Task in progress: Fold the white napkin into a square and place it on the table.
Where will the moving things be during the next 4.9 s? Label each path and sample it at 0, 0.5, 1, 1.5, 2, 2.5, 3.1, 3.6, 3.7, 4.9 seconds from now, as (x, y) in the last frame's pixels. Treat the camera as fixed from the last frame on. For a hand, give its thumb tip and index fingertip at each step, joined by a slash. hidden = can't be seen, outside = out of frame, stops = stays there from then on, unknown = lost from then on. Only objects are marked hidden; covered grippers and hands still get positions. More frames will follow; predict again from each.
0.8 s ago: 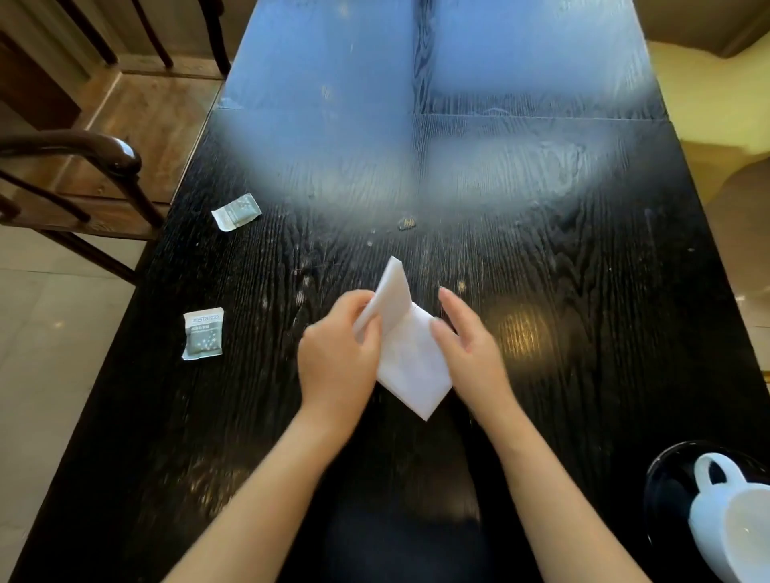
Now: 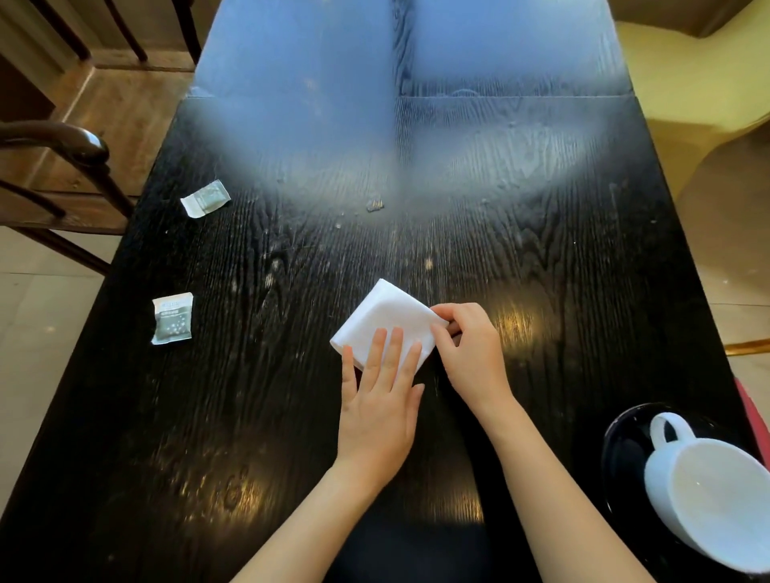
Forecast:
white cloth napkin: (387, 327) (393, 326) (386, 335) (386, 335) (389, 334) (383, 346) (388, 380) (398, 379) (395, 386) (618, 314)
left hand: (413, 384)/(409, 345) (377, 349)/(370, 310) (364, 293)/(362, 277) (376, 303)/(380, 291) (363, 309)/(370, 290) (357, 298)/(365, 299) (356, 336)/(376, 358) (355, 354)/(366, 393) (352, 363)/(362, 404) (613, 318)/(625, 300)
right hand: (438, 321)/(430, 314) (398, 336)/(423, 290) (382, 351)/(427, 298) (387, 343)/(428, 291) (427, 318)/(407, 326) (417, 306)/(408, 346) (427, 324)/(413, 363) (443, 338)/(437, 360) (444, 347)/(434, 372) (709, 314)/(678, 305)

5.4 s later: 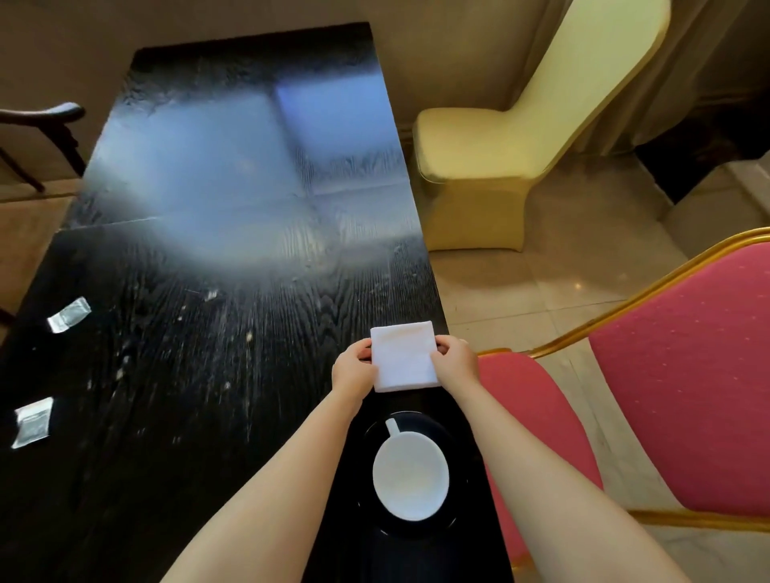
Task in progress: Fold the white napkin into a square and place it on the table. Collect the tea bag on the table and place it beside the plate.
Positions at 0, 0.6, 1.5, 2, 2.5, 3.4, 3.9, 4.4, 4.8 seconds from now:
green and white tea bag: (32, 422) (32, 422) (32, 422) (28, 426) outside (2, 437) (35, 406) (155, 462) (329, 565)
green and white tea bag: (69, 315) (69, 315) (69, 315) (69, 315) (69, 315) (49, 360) (35, 415) (162, 462) (338, 565)
left hand: (370, 372)/(373, 340) (274, 363)/(278, 351) (6, 440)/(5, 408) (4, 454)/outside outside outside/(7, 415) (17, 402)/(46, 383) (148, 443)/(156, 433) (315, 553)/(320, 537)
right hand: (438, 354)/(428, 353) (366, 338)/(365, 319) (44, 413)/(67, 385) (47, 411)/(37, 407) outside (47, 364)/(66, 356) (34, 408)/(57, 405) (178, 449)/(178, 450) (361, 545)/(356, 524)

